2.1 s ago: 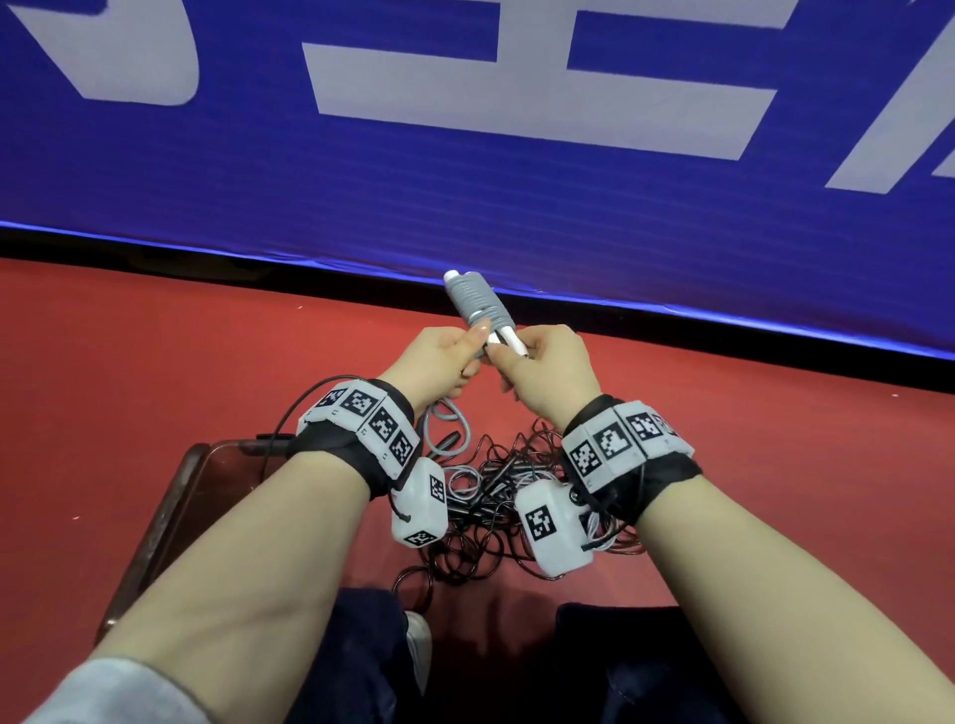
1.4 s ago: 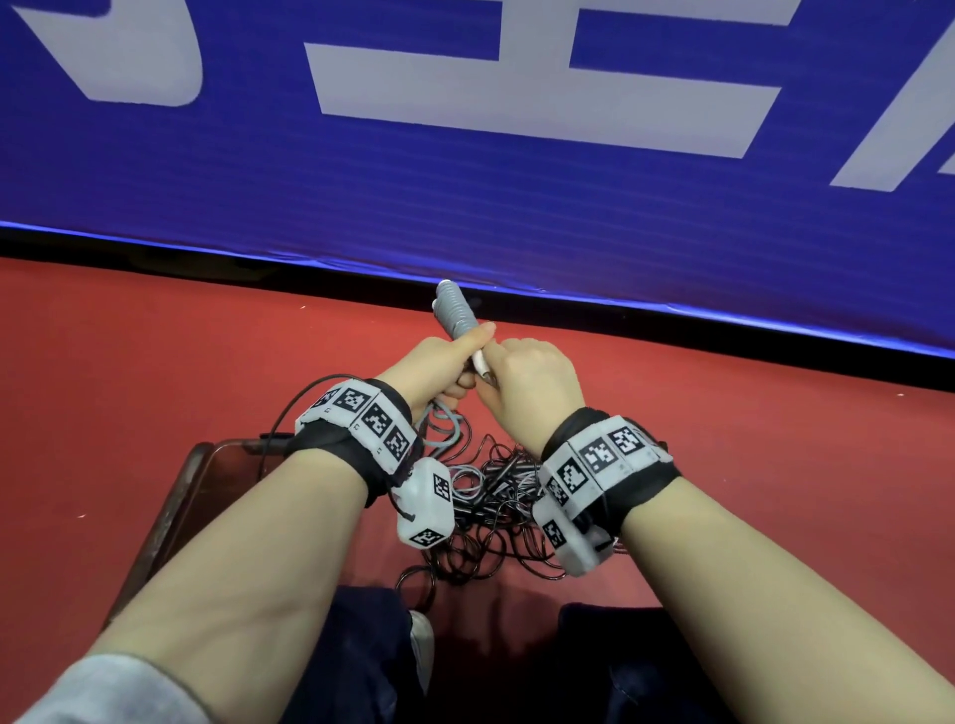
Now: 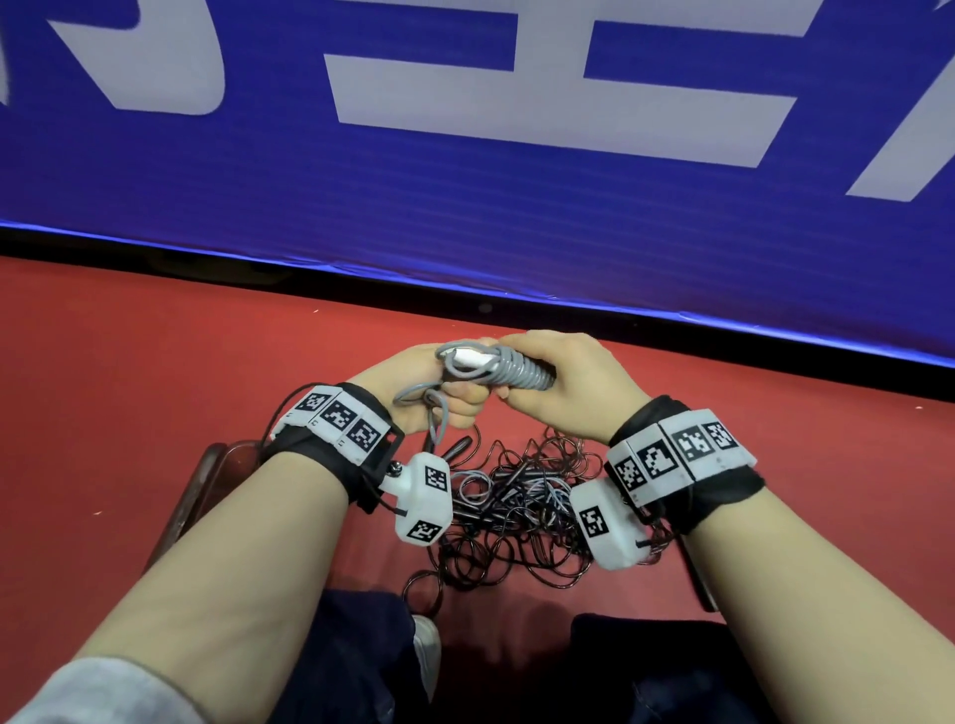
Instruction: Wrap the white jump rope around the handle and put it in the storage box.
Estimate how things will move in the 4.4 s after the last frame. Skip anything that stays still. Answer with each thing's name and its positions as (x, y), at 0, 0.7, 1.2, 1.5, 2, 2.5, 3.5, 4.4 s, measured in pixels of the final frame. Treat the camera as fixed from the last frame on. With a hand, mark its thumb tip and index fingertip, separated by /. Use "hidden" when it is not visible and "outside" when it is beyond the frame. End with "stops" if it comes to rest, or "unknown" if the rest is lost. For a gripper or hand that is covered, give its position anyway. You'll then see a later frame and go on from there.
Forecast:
white-handled jump rope with gray cord: (507, 367) (557, 357) (564, 353) (561, 354) (598, 361) (610, 387) (551, 387) (546, 369)
left hand: (492, 349)/(487, 382) (505, 381)/(531, 378) (542, 335)/(545, 308) (547, 337)/(546, 323) (445, 348)/(476, 332) (442, 326)/(454, 326) (535, 364)/(520, 370) (506, 337)/(514, 347)
right hand: (497, 389)/(489, 358) (537, 315)/(534, 341) (546, 312)/(548, 339) (543, 308)/(539, 338) (585, 310)/(582, 337) (602, 346)/(595, 378) (523, 327)/(518, 382) (534, 298)/(500, 359)

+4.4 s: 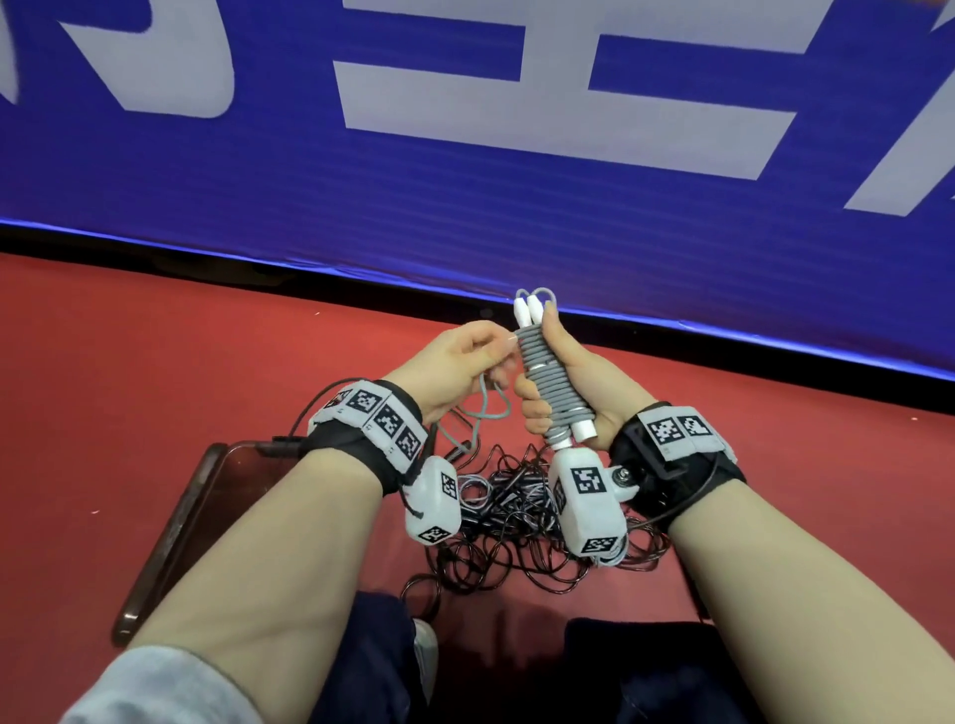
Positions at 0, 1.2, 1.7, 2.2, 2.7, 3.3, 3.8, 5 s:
white-handled jump rope with gray cord: (549, 373) (517, 372) (533, 373) (539, 374) (532, 383) (521, 379) (531, 387) (517, 330)
left hand: (510, 342)/(518, 352) (498, 319)/(485, 346) (531, 333)/(513, 366) (510, 328)/(515, 343) (520, 330)/(509, 353) (538, 320)/(505, 351) (520, 329)/(509, 356) (512, 299)/(466, 329)
right hand: (539, 304)/(505, 363) (515, 300)/(484, 363) (537, 299)/(509, 372) (528, 303)/(502, 370) (520, 295)/(514, 390) (484, 384)/(484, 359) (517, 381)/(499, 381) (499, 347)/(514, 325)

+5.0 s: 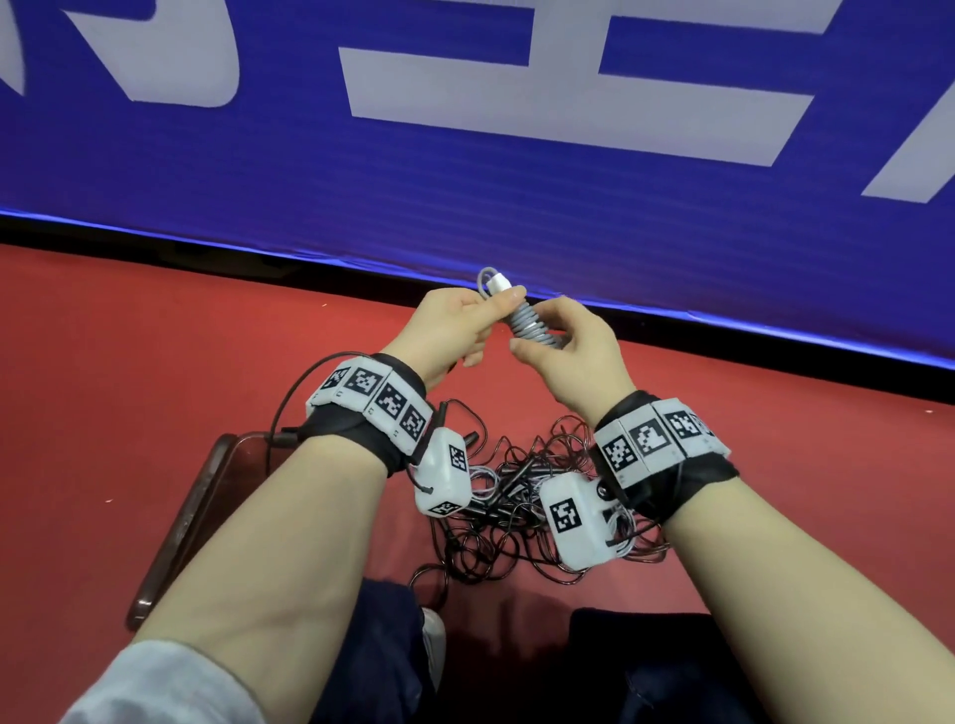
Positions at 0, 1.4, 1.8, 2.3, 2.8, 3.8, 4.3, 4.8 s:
white-handled jump rope with gray cord: (527, 321) (517, 305) (535, 367) (541, 379) (527, 359) (560, 376) (560, 373) (548, 377)
left hand: (521, 289)/(475, 319) (530, 295)/(495, 329) (516, 305)/(514, 328) (523, 324)/(541, 325) (521, 301)/(521, 323) (541, 298)/(547, 303) (555, 310)/(563, 337) (548, 310)/(568, 312)
right hand: (508, 338)/(523, 315) (522, 312)/(519, 336) (510, 363)/(500, 364) (526, 283)/(510, 350) (503, 336)/(500, 326) (548, 276)/(535, 329) (546, 273)/(511, 310) (547, 275)/(555, 240)

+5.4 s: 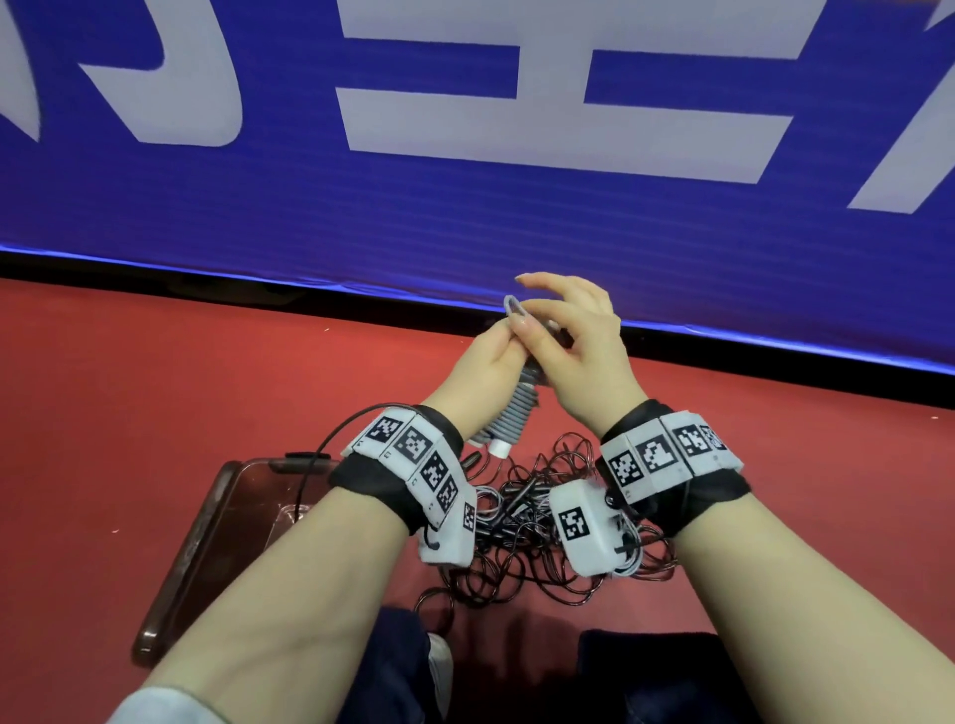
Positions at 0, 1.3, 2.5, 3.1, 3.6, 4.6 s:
white-handled jump rope with gray cord: (521, 394) (481, 391) (497, 426) (510, 445) (516, 433) (418, 423)
left hand: (529, 324)/(552, 321) (505, 321)/(513, 353) (539, 388)/(520, 386) (541, 410)/(535, 412) (541, 394)/(539, 371) (410, 371)/(395, 371)
right hand: (518, 313)/(506, 315) (528, 337)/(513, 340) (535, 334)/(531, 346) (528, 343)/(524, 357) (535, 328)/(534, 343) (436, 382)/(425, 377)

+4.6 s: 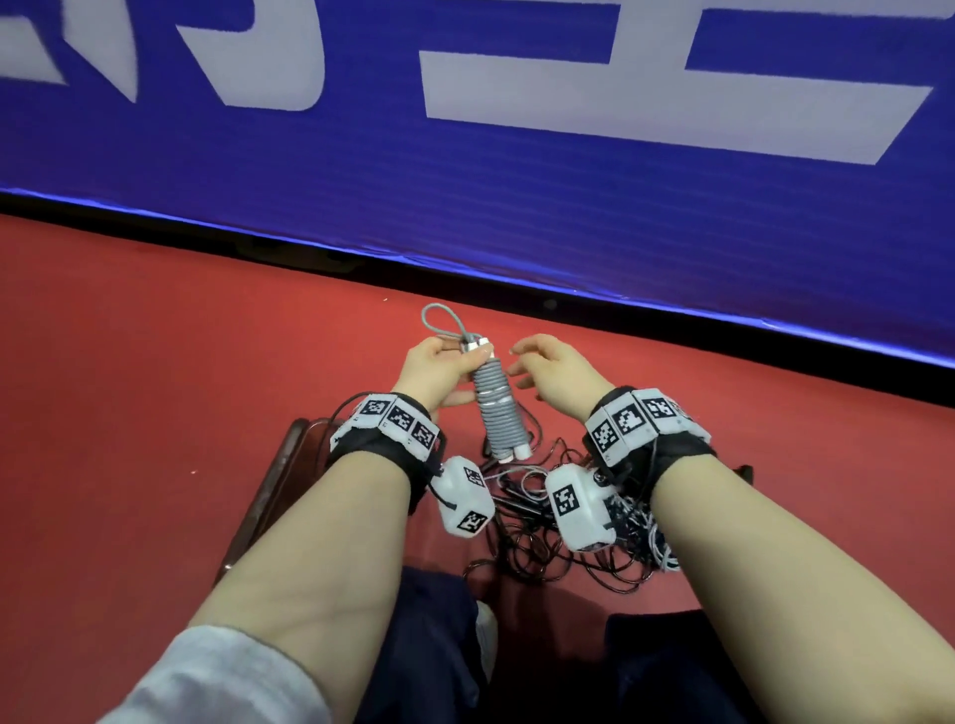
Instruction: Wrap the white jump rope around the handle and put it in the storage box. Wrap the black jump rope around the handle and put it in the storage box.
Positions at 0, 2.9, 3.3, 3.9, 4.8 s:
white-handled jump rope with gray cord: (494, 397) hidden (357, 471) stops
black jump rope: hidden hidden (540, 494) (575, 482) (594, 432)
right hand: (516, 358)/(504, 352) (416, 425)/(411, 435) (566, 424)/(567, 431) (605, 464)/(604, 469) (614, 418)/(625, 399)

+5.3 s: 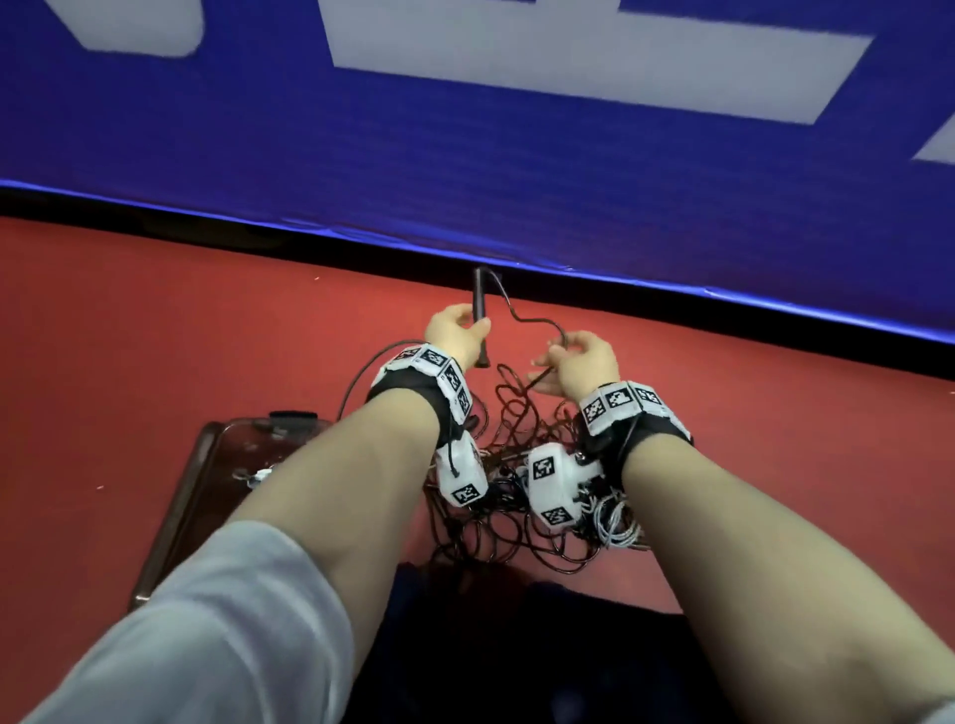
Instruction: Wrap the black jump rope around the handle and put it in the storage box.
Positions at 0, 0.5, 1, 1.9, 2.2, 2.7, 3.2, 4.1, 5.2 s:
black jump rope: (515, 381) (541, 415) (508, 403) (528, 398) (538, 396) (548, 378) (555, 366) (521, 428) (528, 416)
left hand: (488, 321)/(471, 310) (553, 347)/(552, 346) (507, 299)/(502, 323) (477, 343)/(470, 357) (535, 335)/(535, 295) (552, 323)/(552, 325) (507, 360)/(515, 368) (527, 319)/(515, 355) (484, 343)/(493, 359)
right hand: (551, 348)/(550, 341) (610, 247)/(606, 249) (503, 385)/(507, 335) (554, 324)/(542, 337) (552, 289)/(531, 312) (592, 260)/(556, 281) (657, 229)/(622, 241) (550, 330)/(545, 335) (618, 366)/(648, 334)

